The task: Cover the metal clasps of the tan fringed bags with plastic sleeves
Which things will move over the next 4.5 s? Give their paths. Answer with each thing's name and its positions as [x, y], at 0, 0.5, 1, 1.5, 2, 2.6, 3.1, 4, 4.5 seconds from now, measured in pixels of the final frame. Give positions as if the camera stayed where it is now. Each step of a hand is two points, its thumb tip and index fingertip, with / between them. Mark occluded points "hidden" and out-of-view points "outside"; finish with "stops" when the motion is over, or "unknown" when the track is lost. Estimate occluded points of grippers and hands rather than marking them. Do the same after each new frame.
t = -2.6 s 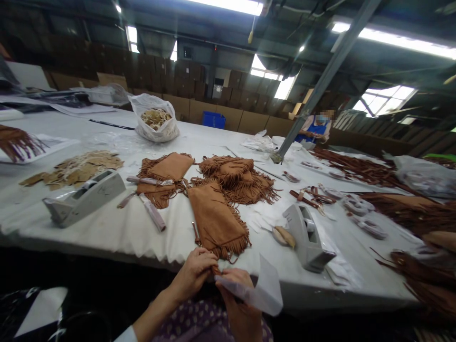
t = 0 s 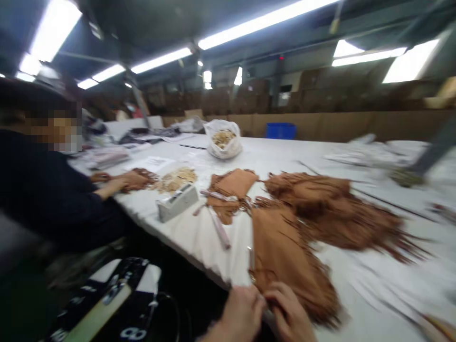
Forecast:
tan fringed suede bag: [291, 261] [273, 212] [273, 212] [288, 258] [288, 259] [288, 263] stops
long translucent plastic sleeve: hidden hidden [245, 315] [236, 334] outside outside outside [240, 316] [240, 313]

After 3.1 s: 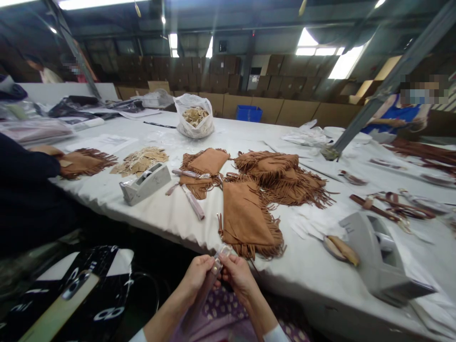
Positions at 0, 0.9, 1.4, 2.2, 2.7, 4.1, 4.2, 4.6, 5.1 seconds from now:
long translucent plastic sleeve: [204, 290] [214, 267] [215, 264] [221, 257] [222, 264] hidden hidden [226, 265] [229, 258]
piece of clear tape: hidden hidden hidden hidden hidden hidden hidden [426, 323] [247, 268]
left hand: [218, 254]/[218, 267] [217, 254]/[220, 263] [218, 253]/[221, 253] [219, 262]/[228, 255] [213, 257]/[217, 252] unknown
right hand: [219, 253]/[221, 264] [218, 252]/[222, 258] [219, 252]/[223, 257] [222, 240]/[224, 258] [231, 244]/[234, 255] [438, 282]/[432, 289] [446, 290]/[439, 294] [432, 330]/[426, 341] [250, 272]/[246, 281]

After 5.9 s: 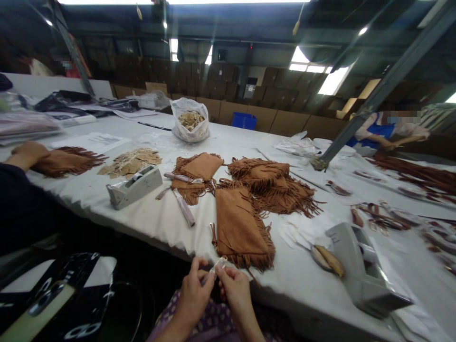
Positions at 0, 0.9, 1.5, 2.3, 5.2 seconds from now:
long translucent plastic sleeve: [215, 269] [218, 269] [209, 294] [251, 307] [251, 307]
left hand: [214, 270]/[214, 266] [218, 265]/[217, 275] [221, 271]/[219, 277] [224, 241]/[220, 239] unknown
right hand: [217, 263]/[219, 277] [237, 268]/[232, 270] [227, 269]/[227, 262] [223, 256]/[222, 245] unknown

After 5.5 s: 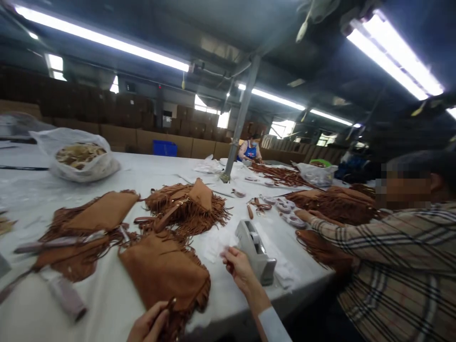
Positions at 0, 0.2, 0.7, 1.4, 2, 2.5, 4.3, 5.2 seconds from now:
tan fringed suede bag: [167, 276] [165, 276] [161, 270] [161, 268] [161, 269] [160, 276] [158, 284] [159, 285]
small translucent plastic sleeve: [216, 249] [205, 272] [190, 276] [185, 282] [182, 284] [162, 322] outside outside
left hand: [172, 307]/[177, 308] [171, 304]/[174, 313] [166, 303]/[171, 312] [168, 302]/[172, 312] [169, 302]/[172, 316] [134, 323]/[138, 321] outside outside
right hand: [222, 250]/[225, 249] [209, 264]/[209, 265] [187, 276]/[190, 282] [181, 279]/[180, 290] [176, 286]/[175, 306] [159, 322]/[157, 320] outside/[164, 329] outside

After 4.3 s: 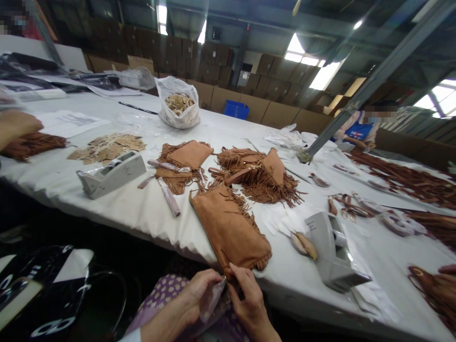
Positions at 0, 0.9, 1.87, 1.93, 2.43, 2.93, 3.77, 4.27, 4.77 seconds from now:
small translucent plastic sleeve: [213, 297] [213, 290] [220, 279] [219, 279] [208, 297] [223, 279] [224, 284] hidden hidden
left hand: [222, 276]/[219, 280] [220, 273]/[218, 282] [216, 281]/[223, 278] [216, 285]/[224, 280] [196, 300]/[210, 287] [229, 274]/[224, 292] [228, 285]/[218, 300] unknown
right hand: [234, 283]/[231, 264] [223, 276]/[225, 296] [221, 275]/[221, 289] [221, 276]/[222, 290] [220, 273]/[220, 286] [227, 270]/[232, 290] [370, 269]/[360, 276] [387, 281]/[375, 281] [366, 301]/[359, 305]

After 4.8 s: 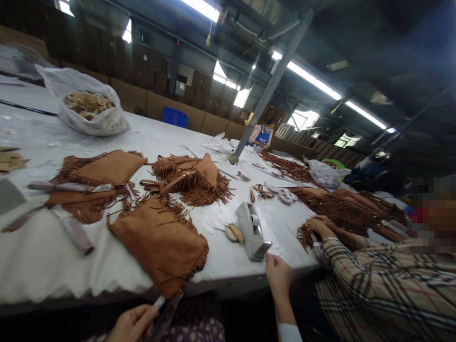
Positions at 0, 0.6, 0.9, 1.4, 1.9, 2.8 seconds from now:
piece of clear tape: [269, 252] [160, 303] [155, 300] hidden hidden hidden
right hand: [269, 255]/[266, 260] [159, 305]/[161, 316] [157, 295]/[160, 313] [159, 295]/[161, 310] [159, 294]/[161, 310] [149, 317]/[161, 290]

